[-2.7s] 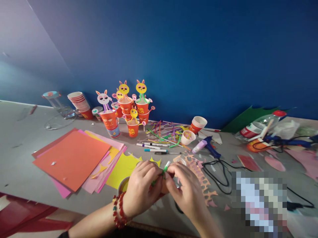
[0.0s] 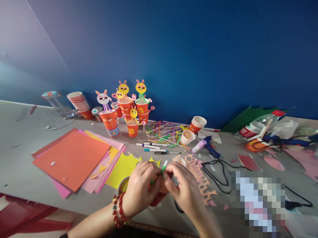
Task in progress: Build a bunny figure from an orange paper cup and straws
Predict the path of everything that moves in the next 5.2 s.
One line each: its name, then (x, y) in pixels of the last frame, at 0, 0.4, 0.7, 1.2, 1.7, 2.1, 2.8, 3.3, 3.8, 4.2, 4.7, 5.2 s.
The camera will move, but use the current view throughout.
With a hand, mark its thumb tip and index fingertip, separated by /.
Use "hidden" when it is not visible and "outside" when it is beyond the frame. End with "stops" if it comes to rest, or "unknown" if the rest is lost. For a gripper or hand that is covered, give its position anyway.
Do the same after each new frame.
orange paper cup with green straws: (158, 196) (157, 196) (157, 196) (155, 207) (137, 186) (140, 185) (139, 183) (148, 193) (153, 200) stops
yellow paper bunny face: hidden hidden hidden hidden (155, 183) (155, 183) (156, 180) (163, 165) (166, 162) (161, 165) stops
left hand: (159, 174)/(161, 178) (159, 173)/(160, 177) (159, 174)/(160, 176) (157, 173)/(156, 174) (139, 161)/(137, 161) (141, 161)/(139, 162) (140, 161)/(138, 162) (153, 169)/(153, 168) (157, 172)/(158, 172) stops
right hand: (167, 173)/(167, 178) (166, 172)/(166, 177) (167, 172)/(166, 177) (176, 166)/(176, 171) (181, 162)/(175, 160) (178, 176)/(172, 176) (162, 179)/(166, 184) (170, 166)/(173, 171) (172, 162)/(174, 166) (166, 164)/(169, 169) (165, 165)/(170, 170) (166, 165)/(170, 171)

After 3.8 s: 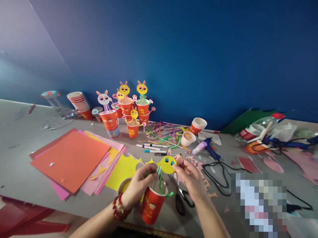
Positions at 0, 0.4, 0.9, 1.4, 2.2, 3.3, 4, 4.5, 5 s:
orange paper cup with green straws: (154, 202) (155, 204) (155, 204) (154, 203) (155, 202) (155, 198) (154, 198) (155, 195) (158, 187)
yellow paper bunny face: (168, 165) (162, 167) (162, 167) (162, 167) (162, 167) (161, 166) (161, 166) (159, 164) (157, 166)
left hand: (158, 174)/(158, 174) (159, 174)/(160, 172) (159, 175)/(161, 173) (160, 173)/(159, 174) (159, 172)/(158, 174) (156, 168)/(156, 170) (158, 171)/(156, 170) (156, 170)/(154, 167) (153, 170)/(153, 164)
right hand: (173, 164)/(175, 168) (167, 166)/(170, 171) (166, 167)/(171, 172) (167, 167)/(171, 173) (165, 168)/(170, 175) (160, 172)/(157, 167) (160, 171)/(159, 170) (168, 171)/(164, 167) unknown

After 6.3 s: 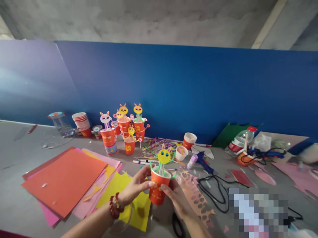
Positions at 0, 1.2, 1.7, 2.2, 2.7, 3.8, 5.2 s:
orange paper cup with green straws: (159, 186) (124, 172) (115, 178) stops
yellow paper bunny face: (164, 156) (130, 150) (124, 159) stops
peach paper sheet with holes: (194, 196) (194, 196) (194, 196) (194, 196) (194, 196) (191, 198) (220, 195)
pink paper sheet with cutouts: hidden hidden hidden hidden hidden (179, 197) (204, 202)
left hand: (153, 181)/(157, 167) (125, 171)/(124, 163) (115, 175)/(113, 168) (125, 211)/(131, 190) (150, 234)/(155, 208) (178, 187)/(181, 177) (194, 199)/(195, 200)
right hand: (163, 183)/(158, 170) (161, 175)/(160, 172) (169, 171)/(168, 170) (198, 208)/(196, 200) (197, 219)/(192, 202) (199, 213)/(195, 206) (248, 229)/(247, 223)

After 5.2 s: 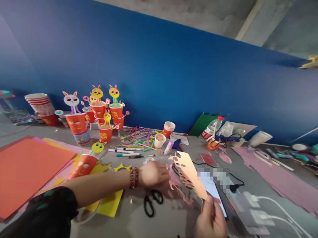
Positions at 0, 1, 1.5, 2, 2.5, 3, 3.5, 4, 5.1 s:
peach paper sheet with holes: (189, 173) (166, 176) stops
pink paper sheet with cutouts: (175, 181) (134, 190) (135, 200) (135, 200) (120, 160) (129, 163) (133, 161) (129, 160) (133, 179)
left hand: (166, 180)/(167, 180) (110, 186)/(118, 183) (126, 198)/(131, 184) (130, 192)/(131, 192) (115, 162)/(113, 164) (129, 167)/(129, 172) (132, 167)/(134, 173) (138, 166)/(135, 174) (124, 202)/(125, 206)
right hand: (207, 198)/(207, 193) (158, 196)/(154, 188) (148, 190)/(148, 187) (149, 184)/(150, 190) (150, 189)/(150, 190) (160, 194)/(160, 199) (137, 175)/(139, 176) (139, 174)/(139, 180) (156, 163)/(156, 170)

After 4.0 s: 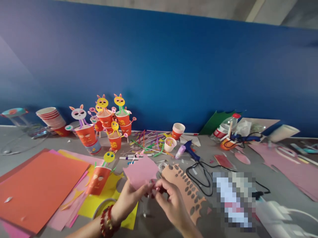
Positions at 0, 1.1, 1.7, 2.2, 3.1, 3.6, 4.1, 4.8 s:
pink paper sheet with cutouts: (142, 173) (149, 197) (145, 183) (146, 182) (136, 182) stops
small pink paper scrap: hidden (175, 169) (169, 175) (168, 184) (169, 139) (168, 141) hidden hidden
left hand: (153, 182)/(150, 188) (143, 223)/(144, 224) (140, 189)/(143, 190) (145, 182)/(140, 197) (135, 181)/(134, 201) stops
right hand: (154, 189)/(155, 196) (173, 183)/(172, 189) (160, 177)/(158, 176) (166, 172)/(164, 173) (169, 139)/(169, 135) (168, 142)/(168, 139) stops

